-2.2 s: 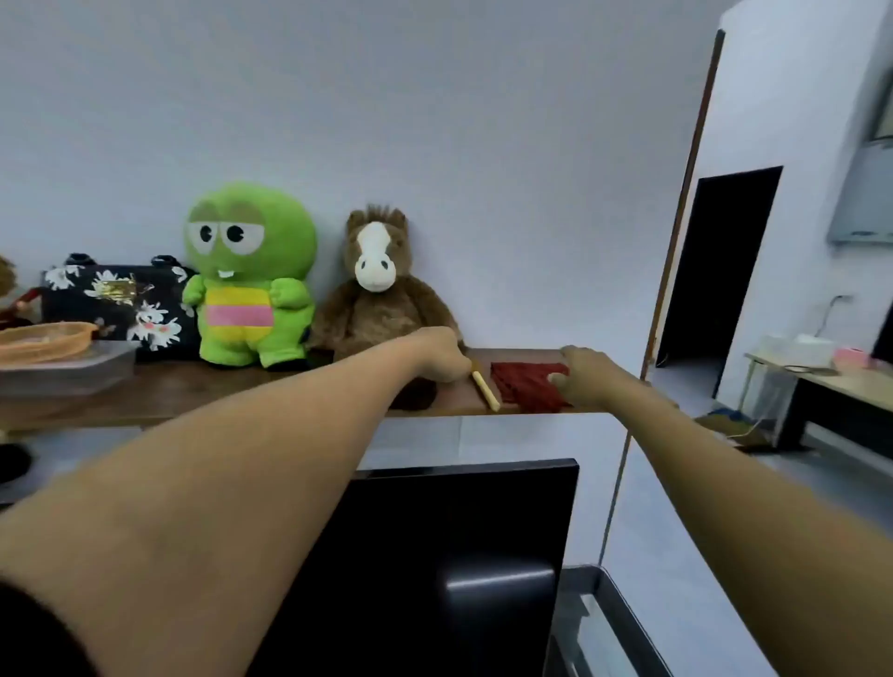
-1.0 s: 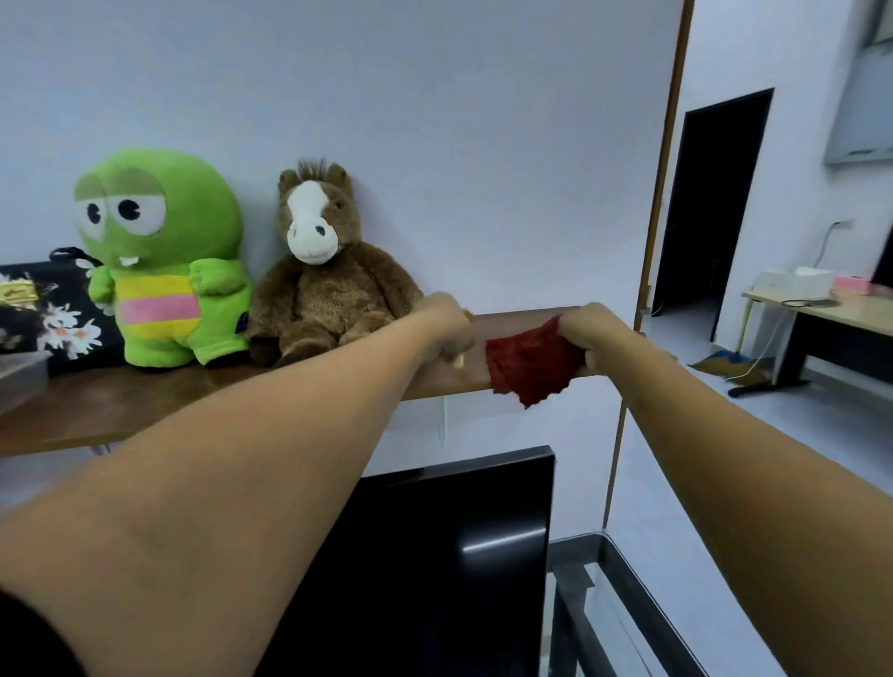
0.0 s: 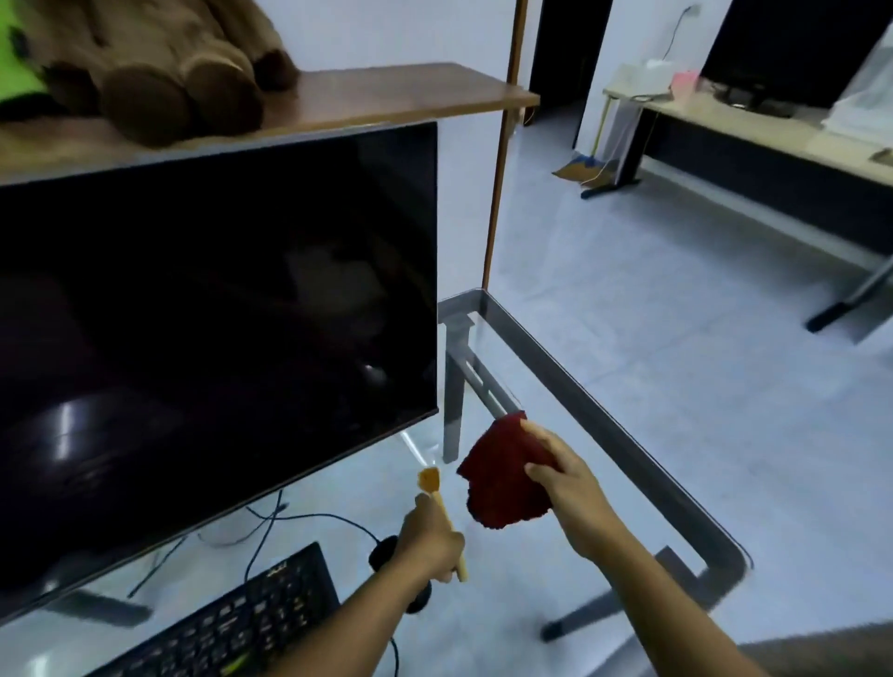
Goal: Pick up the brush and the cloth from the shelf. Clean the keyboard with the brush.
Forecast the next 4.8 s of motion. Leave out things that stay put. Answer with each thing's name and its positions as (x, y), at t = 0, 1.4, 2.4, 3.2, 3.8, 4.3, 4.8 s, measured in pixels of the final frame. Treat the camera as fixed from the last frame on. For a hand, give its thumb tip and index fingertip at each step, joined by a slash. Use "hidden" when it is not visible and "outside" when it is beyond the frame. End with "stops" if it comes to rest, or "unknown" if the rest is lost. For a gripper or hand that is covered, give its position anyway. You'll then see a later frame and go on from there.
small brush with yellow handle: (444, 522) (330, 532) outside outside outside outside outside
dark red cloth: (505, 472) (497, 516) stops
left hand: (452, 536)/(442, 519) (127, 675)/(131, 644) outside outside outside outside outside
right hand: (532, 469)/(519, 425) (337, 547)/(338, 541) outside outside outside outside outside

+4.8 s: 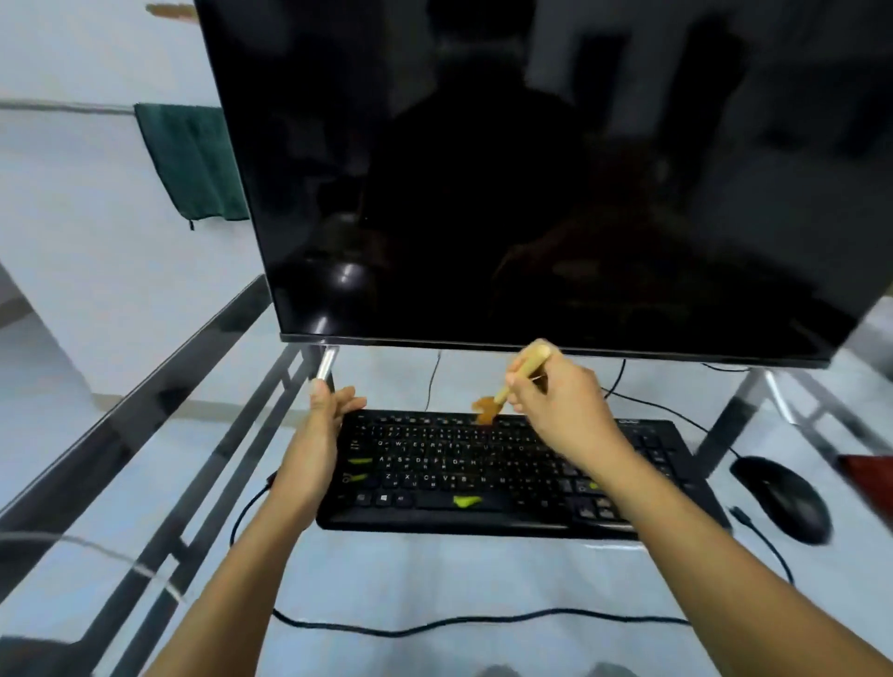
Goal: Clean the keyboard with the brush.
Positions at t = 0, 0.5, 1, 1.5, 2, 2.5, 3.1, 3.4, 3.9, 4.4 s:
small brush with yellow handle: (512, 385) (555, 381) (576, 409) (587, 395) (663, 394) (703, 421) (736, 452) (745, 423) (708, 388) (610, 379)
left hand: (317, 374)/(365, 385) (330, 384)/(371, 392) (493, 405)/(485, 384) (524, 396)/(499, 429) (584, 410)/(567, 416) (587, 422)/(564, 408) (565, 473)/(522, 406) (570, 517)/(527, 410) (621, 516)/(572, 394) (587, 518)/(544, 389)
right hand: (511, 371)/(511, 378) (550, 371)/(549, 378) (574, 383)/(576, 392) (586, 378)/(587, 383) (670, 371)/(662, 380) (708, 396)/(703, 405) (733, 423)/(734, 436) (741, 401)/(736, 415) (710, 369)/(704, 383) (616, 361)/(610, 372)

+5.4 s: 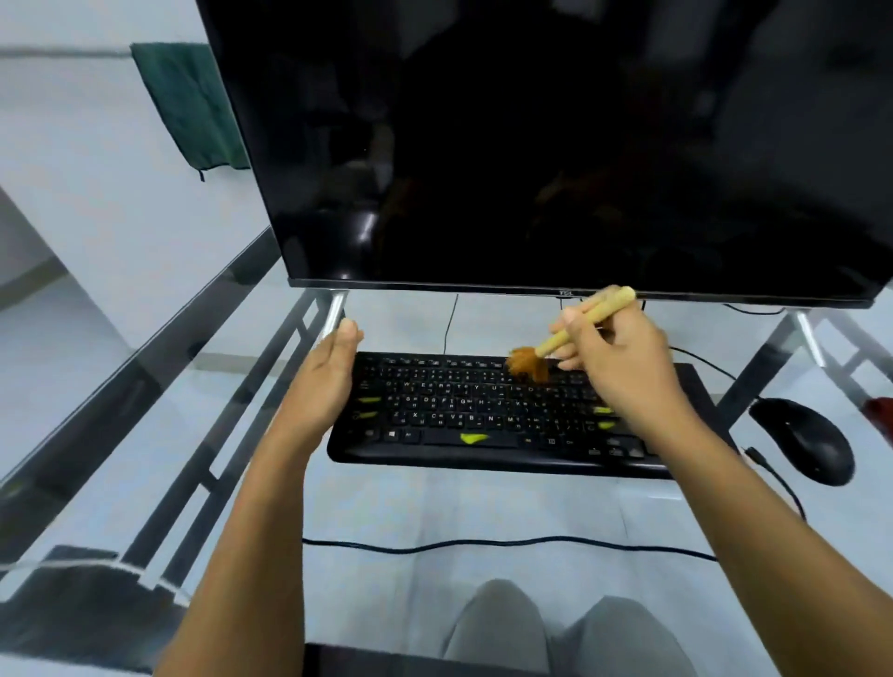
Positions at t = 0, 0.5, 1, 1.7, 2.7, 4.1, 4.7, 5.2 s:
small brush with yellow handle: (571, 332) (462, 328) (410, 320) (458, 361) (478, 306) (529, 348) (591, 390) (676, 347)
left hand: (352, 314)/(369, 322) (329, 315)/(360, 325) (310, 311)/(352, 328) (322, 307)/(362, 328) (338, 306)/(370, 326) (478, 408)/(435, 340) (524, 398)/(504, 347) (620, 444)/(571, 347)
right hand: (565, 312)/(564, 326) (458, 305)/(458, 314) (406, 295)/(409, 306) (456, 336)/(455, 350) (465, 285)/(467, 298) (533, 326)/(532, 332) (594, 363)/(592, 371) (679, 325)/(677, 334)

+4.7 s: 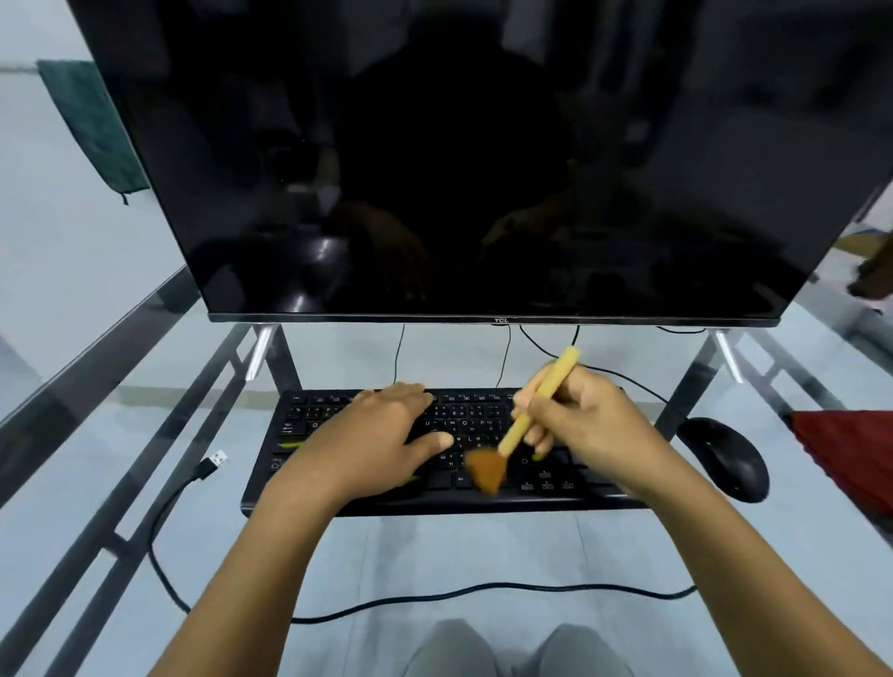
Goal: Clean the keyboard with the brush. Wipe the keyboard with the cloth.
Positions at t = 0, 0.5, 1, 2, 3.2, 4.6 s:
small brush with yellow handle: (523, 422) (605, 372) (640, 397) (821, 440) (793, 470) (793, 470)
dark red cloth: (851, 454) (851, 454) (851, 454) (851, 454) outside (604, 438)
left hand: (454, 435)/(436, 380) (548, 480)/(502, 378) (541, 485)/(494, 377) (700, 434)/(673, 370) (682, 467)/(637, 379) (532, 500)/(473, 379)
right hand: (521, 396)/(520, 404) (602, 354)/(600, 363) (640, 375)/(639, 387) (814, 450)/(819, 440) outside/(863, 398) (579, 377)/(578, 373)

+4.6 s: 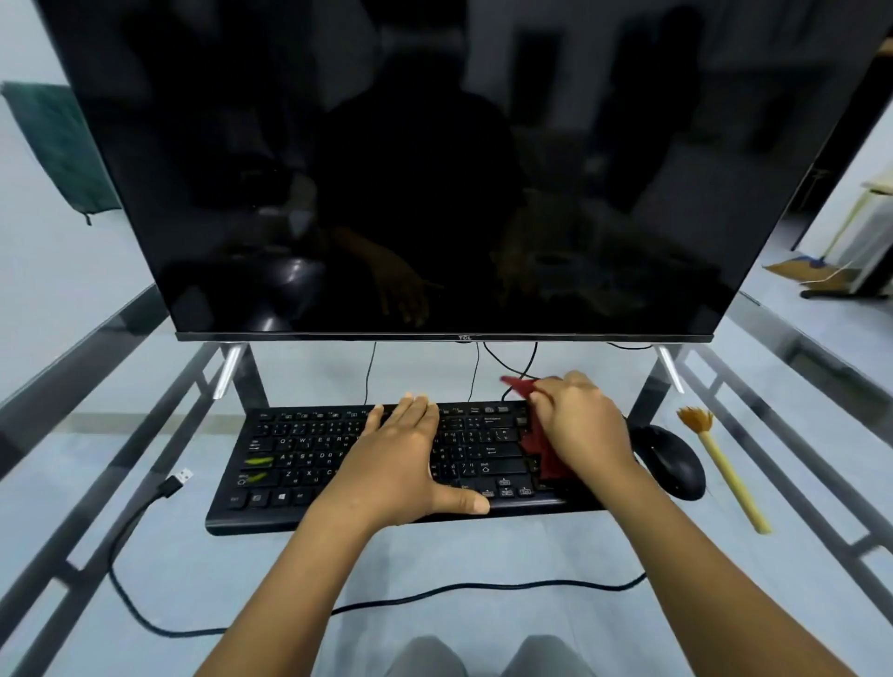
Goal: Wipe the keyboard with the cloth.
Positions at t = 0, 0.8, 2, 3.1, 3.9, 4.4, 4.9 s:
dark red cloth: (544, 436) (546, 438) (529, 494) (446, 494) (451, 439) (401, 482) (375, 464)
left hand: (491, 504)/(437, 393) (493, 506)/(438, 392) (490, 510)/(438, 395) (395, 517)/(355, 397) (398, 515)/(359, 389) (293, 414)/(264, 369) (249, 406)/(268, 391)
right hand: (536, 390)/(535, 387) (526, 401)/(528, 384) (496, 498)/(469, 481) (416, 474)/(388, 457) (442, 397)/(428, 383) (361, 462)/(335, 444) (352, 415)/(336, 400)

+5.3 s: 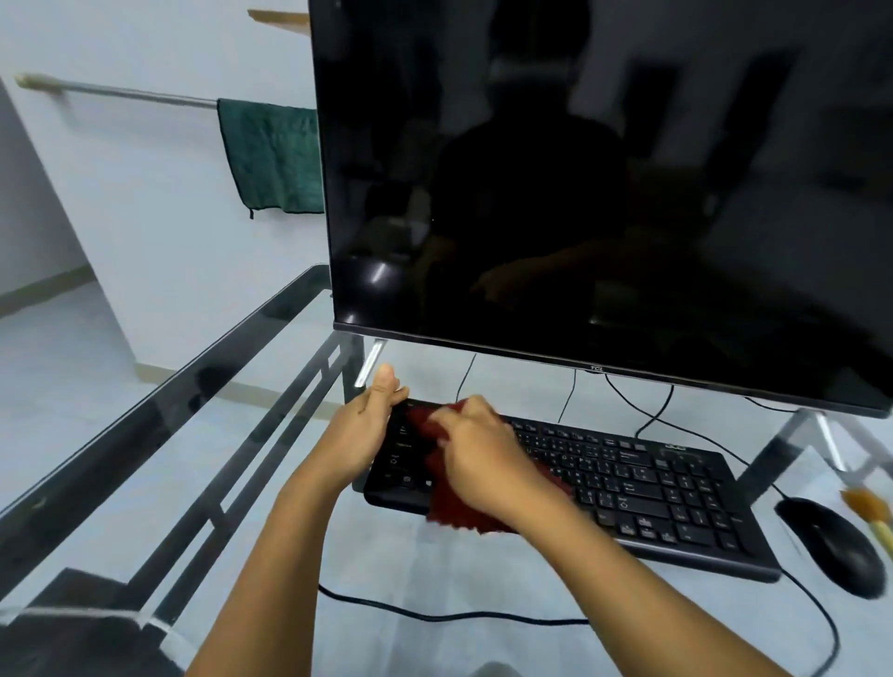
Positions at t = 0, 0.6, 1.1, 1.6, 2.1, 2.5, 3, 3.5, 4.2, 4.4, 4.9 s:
dark red cloth: (463, 475) (441, 454) (443, 470) (522, 514) (463, 451) (441, 455) (552, 470) (674, 500) (701, 495) (644, 481) (669, 458)
left hand: (387, 363)/(409, 379) (381, 356)/(412, 375) (381, 362)/(408, 381) (380, 361)/(410, 384) (382, 365)/(413, 387) (387, 369)/(411, 384) (427, 425)/(416, 391) (504, 429)/(502, 399) (583, 455)/(571, 416) stops
right hand: (439, 436)/(420, 420) (432, 416)/(408, 401) (419, 435)/(391, 426) (505, 492)/(463, 490) (455, 402)/(454, 397) (417, 422)/(394, 411) (536, 426)/(512, 413) (665, 439)/(638, 426) (684, 446)/(677, 440) (622, 477)/(605, 448) (696, 478)/(652, 441)

